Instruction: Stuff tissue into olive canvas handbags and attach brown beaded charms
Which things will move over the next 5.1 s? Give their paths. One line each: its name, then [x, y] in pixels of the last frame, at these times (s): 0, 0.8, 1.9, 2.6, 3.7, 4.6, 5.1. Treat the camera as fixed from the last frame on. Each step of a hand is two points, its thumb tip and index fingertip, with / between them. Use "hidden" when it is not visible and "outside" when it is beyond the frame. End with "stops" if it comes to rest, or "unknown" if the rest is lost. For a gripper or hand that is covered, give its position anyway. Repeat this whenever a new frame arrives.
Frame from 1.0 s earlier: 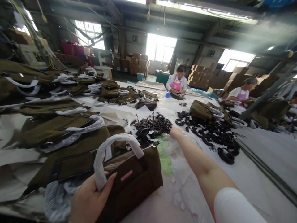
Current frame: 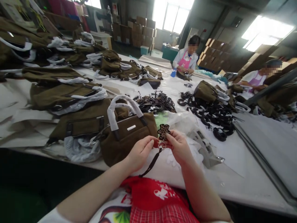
olive canvas handbag with wrapped handles: [128, 139] [128, 139] [128, 139] [128, 139] [130, 146] [134, 150] [135, 152]
brown beaded charm with ring and cord: [163, 133] [166, 138] [157, 153] [160, 153] [152, 132] [150, 128] [149, 125]
left hand: [154, 141]/[159, 142] [156, 147]/[155, 146] [155, 143]/[153, 146] [155, 136]/[153, 138] [140, 112]/[138, 113] [152, 115]/[149, 117] [152, 116]/[148, 117]
right hand: [166, 133]/[165, 134] [168, 143]/[166, 141] [153, 147]/[153, 148] [157, 136]/[155, 144] [152, 121]/[151, 127] [149, 123]/[148, 126] [148, 128]/[149, 132]

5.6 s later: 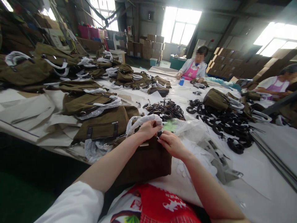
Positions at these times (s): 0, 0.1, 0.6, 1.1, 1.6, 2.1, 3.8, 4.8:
olive canvas handbag with wrapped handles: [146, 160] [146, 161] [147, 162] [146, 166] [143, 166] [142, 166] [248, 65] hidden
brown beaded charm with ring and cord: [159, 136] [158, 137] [163, 153] [151, 163] [154, 165] [154, 162] hidden hidden
left hand: [162, 127]/[159, 129] [162, 127]/[160, 129] [165, 136]/[163, 138] [157, 137]/[156, 137] [156, 156]/[149, 154] [150, 159]/[148, 163] [146, 147]/[146, 146] unknown
right hand: [159, 140]/[162, 144] [158, 141]/[161, 145] [168, 146]/[168, 127] [158, 144]/[152, 140] [159, 145]/[155, 144] [159, 147]/[157, 144] [208, 118]/[205, 117] [171, 144]/[170, 147]

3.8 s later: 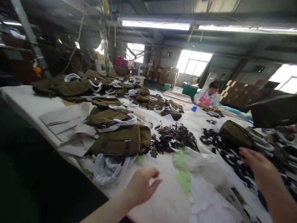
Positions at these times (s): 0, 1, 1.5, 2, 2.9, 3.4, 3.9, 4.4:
olive canvas handbag with wrapped handles: [120, 141] [120, 141] [128, 140] [149, 132] [172, 203] [177, 216] [171, 211] [162, 217]
right hand: [232, 157]/[227, 155] [187, 182]/[185, 186] [191, 200]/[189, 205] [205, 200]/[201, 199] [181, 191]/[179, 189] outside [178, 188]/[179, 194] outside

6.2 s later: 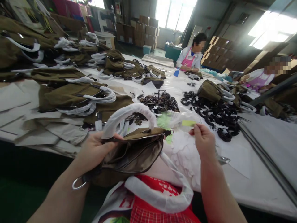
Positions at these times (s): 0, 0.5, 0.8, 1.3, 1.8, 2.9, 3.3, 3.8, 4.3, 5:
olive canvas handbag with wrapped handles: [128, 156] [146, 157] [144, 154] [141, 158] [144, 157] [149, 166] [150, 178] [153, 172] [150, 176] [149, 177]
left hand: [119, 142]/[122, 141] [142, 140]/[147, 137] [144, 139]/[146, 136] [145, 140]/[145, 138] [141, 160]/[142, 140] [138, 171]/[147, 168] [161, 160]/[157, 166] [157, 159]/[155, 167] [157, 156]/[155, 163] [153, 158]/[154, 165]
right hand: [194, 127]/[190, 127] [147, 149]/[144, 149] [150, 146]/[149, 143] [149, 148]/[147, 151] [142, 163]/[146, 171] [150, 143]/[146, 136] [161, 144]/[159, 144] [187, 132]/[187, 135] [182, 135]/[177, 133] [184, 128]/[183, 130]

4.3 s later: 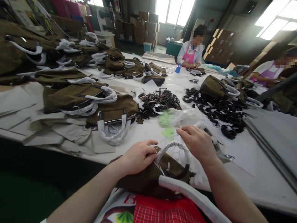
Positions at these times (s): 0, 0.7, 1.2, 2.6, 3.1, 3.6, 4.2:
olive canvas handbag with wrapped handles: [151, 175] [150, 175] [151, 176] [141, 176] [137, 172] [139, 169] [146, 170]
coiled black strap: hidden hidden hidden hidden hidden [148, 109] [155, 139]
left hand: [157, 155]/[156, 162] [153, 157]/[155, 164] [151, 154]/[154, 162] [146, 150]/[147, 157] [152, 125]/[151, 124] [152, 119]/[150, 114] [152, 128]/[157, 128]
right hand: [183, 133]/[178, 131] [185, 126]/[183, 128] [177, 130]/[175, 143] [152, 158]/[150, 156] [158, 160]/[155, 168] [164, 161]/[160, 169] [163, 160]/[160, 169]

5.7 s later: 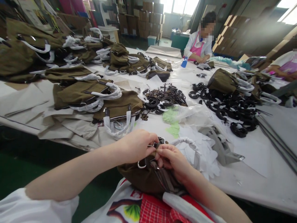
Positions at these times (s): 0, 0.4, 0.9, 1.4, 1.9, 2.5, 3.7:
coiled black strap: [158, 143] [158, 143] [156, 141] [153, 140] [151, 138] stops
left hand: [154, 148]/[157, 145] [152, 147]/[155, 145] [159, 146]/[159, 142] [160, 149]/[159, 153] [159, 152]/[161, 158] [160, 152]/[161, 157] [159, 154]/[159, 160]
right hand: [157, 152]/[157, 160] [154, 150]/[156, 159] [168, 154]/[164, 154] [166, 153]/[164, 154] [165, 155]/[162, 154] [166, 156]/[161, 155] [161, 157]/[160, 160]

